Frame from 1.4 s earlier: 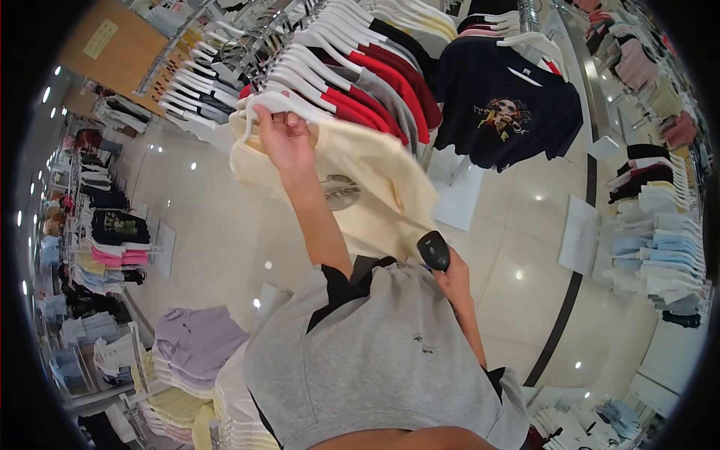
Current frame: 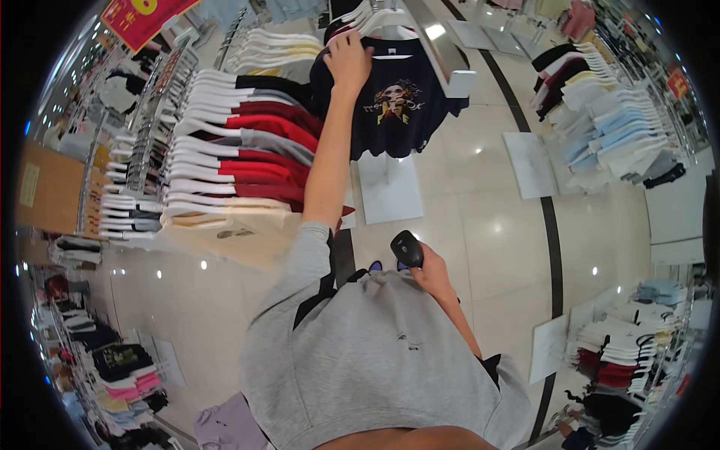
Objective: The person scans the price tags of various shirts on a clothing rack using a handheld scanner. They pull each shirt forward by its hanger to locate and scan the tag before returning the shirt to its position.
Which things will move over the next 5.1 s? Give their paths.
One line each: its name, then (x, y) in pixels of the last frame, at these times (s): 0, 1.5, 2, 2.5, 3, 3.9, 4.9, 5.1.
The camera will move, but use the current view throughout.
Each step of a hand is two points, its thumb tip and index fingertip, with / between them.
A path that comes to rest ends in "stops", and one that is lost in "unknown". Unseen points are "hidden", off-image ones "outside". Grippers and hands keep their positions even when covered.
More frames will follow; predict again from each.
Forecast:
black handheld barcode scanner: (407, 249) (410, 251) (442, 242) (432, 239) (418, 244) (415, 249) (377, 253) (380, 250)
navy graphic T-shirt on hanger: (394, 99) (467, 194) (406, 163) (412, 182) (419, 181) (410, 168) (265, 242) (266, 243)
left hand: (369, 49)/(356, 34) (405, 149)/(414, 139) (391, 161)/(401, 173) (409, 172)/(417, 189) (407, 147)/(398, 131) (509, 193)/(513, 179) (185, 220)/(191, 218) (228, 218)/(223, 224)
right hand: (413, 266)/(416, 241) (411, 264)/(415, 242) (431, 261)/(437, 246) (424, 256)/(427, 246) (415, 260)/(421, 245) (409, 259)/(412, 243) (385, 267)/(382, 251) (388, 266)/(386, 245)

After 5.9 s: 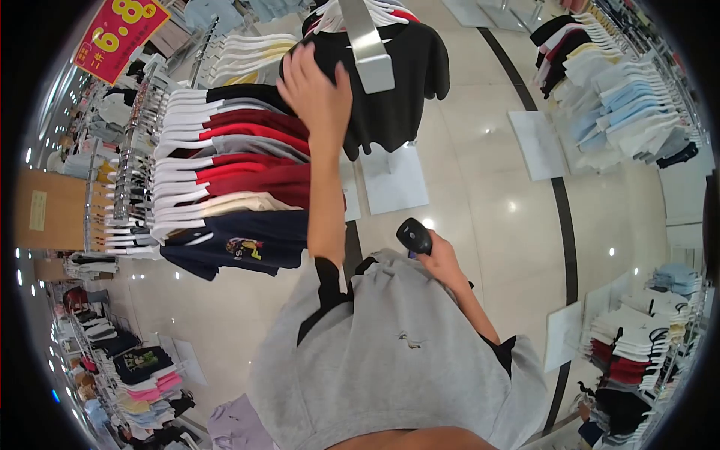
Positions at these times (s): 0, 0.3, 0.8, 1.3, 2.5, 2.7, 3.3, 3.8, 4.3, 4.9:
black handheld barcode scanner: (414, 236) (431, 229) (441, 216) (450, 206) (498, 219) (469, 249) (473, 235) (461, 227) (458, 231) (444, 240)
plain black T-shirt on hanger: (382, 96) (384, 86) (435, 188) (410, 195) (409, 186) (397, 179) (398, 174) (402, 183) (396, 174) (384, 109)
left hand: (343, 66)/(315, 47) (330, 47)/(321, 37) (336, 145)/(340, 152) (348, 191)/(322, 187) (446, 205)/(455, 208) (439, 213)/(437, 198) (435, 204)/(429, 196) (448, 213)/(445, 206) (450, 197)/(442, 171) (331, 6)/(341, 7)
right hand: (420, 251)/(422, 233) (436, 245)/(437, 227) (437, 205)/(442, 188) (444, 216)/(444, 210) (495, 235)/(493, 227) (475, 262)/(475, 248) (474, 250)/(478, 238) (463, 241)/(466, 230) (462, 245)/(466, 234) (451, 254)/(453, 238)

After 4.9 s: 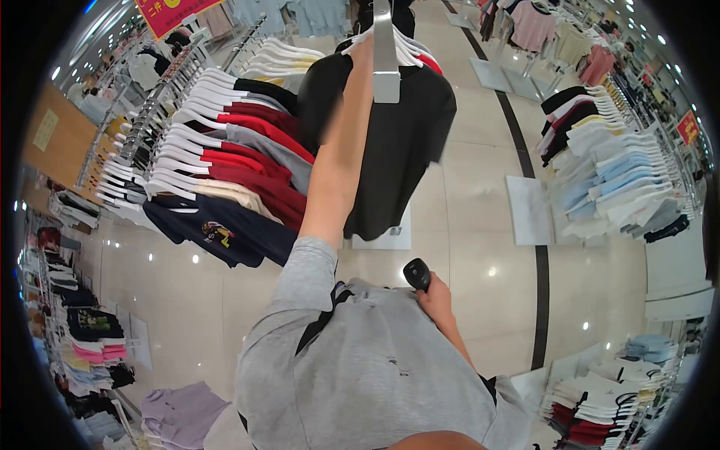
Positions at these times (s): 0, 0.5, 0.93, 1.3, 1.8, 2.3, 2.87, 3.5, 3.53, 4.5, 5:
black handheld barcode scanner: (417, 274) (404, 274) (388, 273) (394, 273) (398, 274) (407, 275) (390, 275) (394, 275) (394, 276) (394, 276) (389, 279)
cream mouse-print shirt on hanger: (231, 196) (231, 196) (231, 196) (231, 196) (231, 196) (231, 196) (228, 226) (296, 212) (307, 209) (359, 139) (359, 139)
navy graphic T-shirt on hanger: (216, 229) (216, 229) (233, 231) (240, 234) (378, 181) (407, 117) (322, 76) stops
plain black T-shirt on hanger: (388, 141) (318, 68) stops
cream mouse-print shirt on hanger: hidden hidden hidden hidden hidden hidden hidden (191, 223) (191, 223) (191, 223) (215, 224)
left hand: (367, 36)/(375, 39) (326, 176)/(323, 171) (160, 188)/(164, 185) (147, 189)/(163, 180) (419, 94)/(424, 96) (371, 79)/(379, 85) (158, 191)/(159, 186) (387, 151)/(391, 150) (397, 146)/(400, 147) (198, 191)/(192, 193) (171, 180)/(180, 170)
right hand: (422, 289)/(426, 275) (408, 288)/(411, 275) (396, 285)/(396, 273) (401, 287)/(401, 271) (405, 288)/(407, 273) (413, 289)/(416, 273) (397, 287)/(396, 273) (402, 288)/(403, 274) (402, 289)/(403, 274) (402, 287)/(403, 275) (397, 289)/(396, 276)

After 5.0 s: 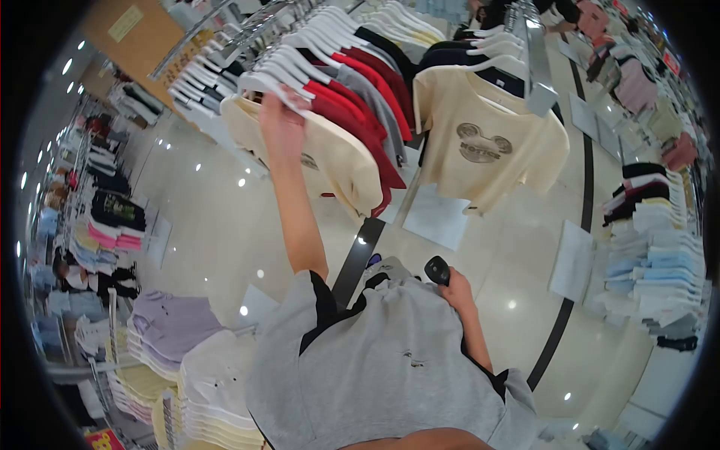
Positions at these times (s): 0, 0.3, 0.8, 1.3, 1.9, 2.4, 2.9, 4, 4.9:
black handheld barcode scanner: (438, 271) (444, 270) (454, 273) (443, 268) (444, 269) (450, 272) stops
cream mouse-print shirt on hanger: (315, 155) (403, 188) (519, 162) (475, 80) stops
dark red graphic T-shirt on hanger: hidden (332, 153) (332, 153) (332, 153) (334, 155) (486, 171) (444, 83) stops
cream mouse-print shirt on hanger: hidden hidden hidden hidden hidden (316, 148) (316, 148) (464, 178) (437, 94)
left hand: (271, 96)/(285, 89) (490, 172)/(491, 175) (532, 94)/(539, 101) (289, 102)/(282, 102) (282, 81)/(302, 78) (548, 127)/(556, 139) (424, 110)/(424, 107) (538, 148)/(539, 154) (340, 105)/(344, 102)
right hand: (442, 284)/(445, 271) (447, 284)/(452, 272) (455, 288)/(461, 277) (446, 282)/(450, 271) (447, 282)/(450, 270) (452, 286)/(457, 275) stops

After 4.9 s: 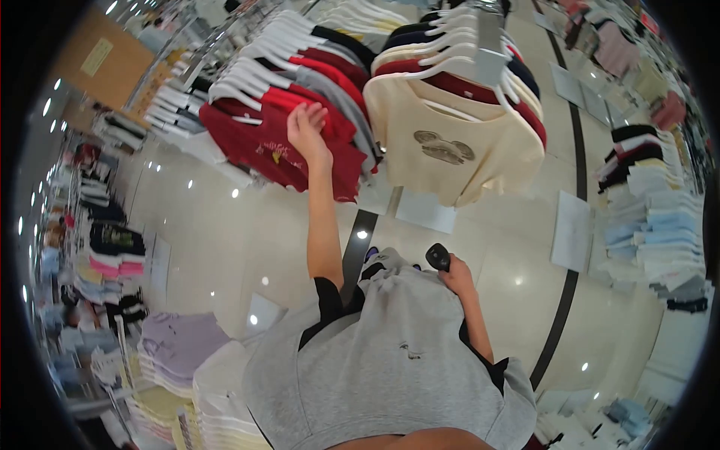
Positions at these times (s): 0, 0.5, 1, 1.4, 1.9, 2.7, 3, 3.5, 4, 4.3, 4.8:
dark red graphic T-shirt on hanger: (279, 148) (277, 157) (354, 157) (468, 169) (379, 90) stops
red dark-print T-shirt on hanger: hidden hidden (277, 143) (277, 143) (277, 143) (327, 152) (439, 177) (362, 105) stops
red white-print T-shirt on hanger: hidden hidden hidden hidden hidden (284, 139) (284, 139) (284, 139) (289, 142) (290, 139) (420, 184)
left hand: (301, 108)/(305, 103) (230, 93)/(239, 96) (447, 133)/(455, 144) (504, 96)/(525, 107) (341, 102)/(346, 101) (383, 112)/(394, 115) (512, 152)/(517, 153) (443, 118)/(447, 117) (243, 88)/(255, 84) (228, 84)/(242, 76) (492, 160)/(498, 163)

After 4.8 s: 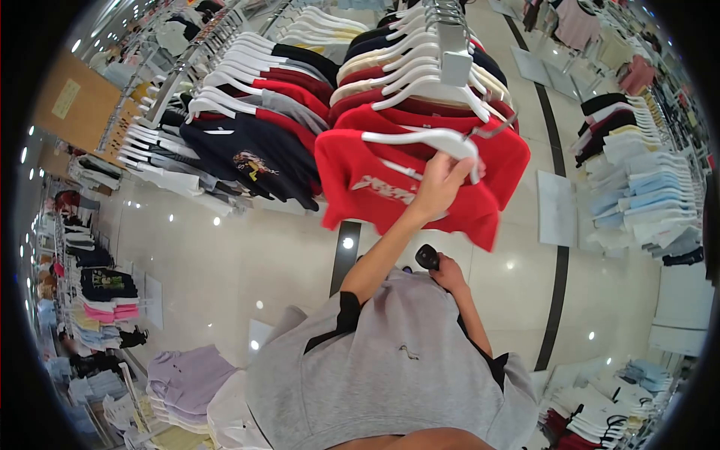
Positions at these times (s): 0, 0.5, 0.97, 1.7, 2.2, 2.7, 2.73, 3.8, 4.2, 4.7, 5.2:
red white-print T-shirt on hanger: (399, 189) (508, 151) (508, 151) (508, 151) (508, 151) (508, 151) (508, 151) hidden hidden hidden hidden
navy graphic T-shirt on hanger: (253, 160) (253, 160) (258, 163) (380, 192) (441, 198) (420, 183) stops
red slogan T-shirt on hanger: hidden hidden hidden (259, 151) (259, 151) (268, 153) (268, 153) (441, 199) (428, 187) (426, 171) (426, 171)
left hand: (469, 158)/(475, 159) (411, 118)/(426, 127) (211, 114)/(220, 107) (451, 173)/(455, 167) (455, 132)/(462, 134) (212, 101)/(217, 99) (210, 102)/(216, 99) (487, 138)/(499, 141) (444, 137)/(451, 126) (370, 104)/(388, 121) (208, 100)/(214, 93)

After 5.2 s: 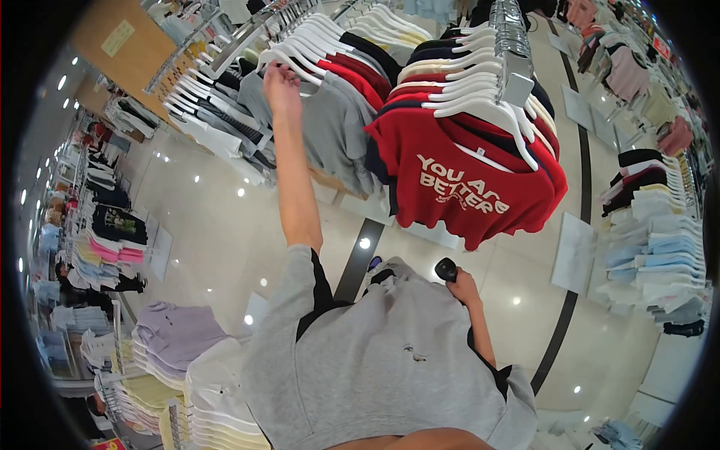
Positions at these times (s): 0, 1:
gray shirt on hanger: (317, 129) (397, 174)
left hand: (272, 67)/(279, 62) (476, 182)/(480, 181)

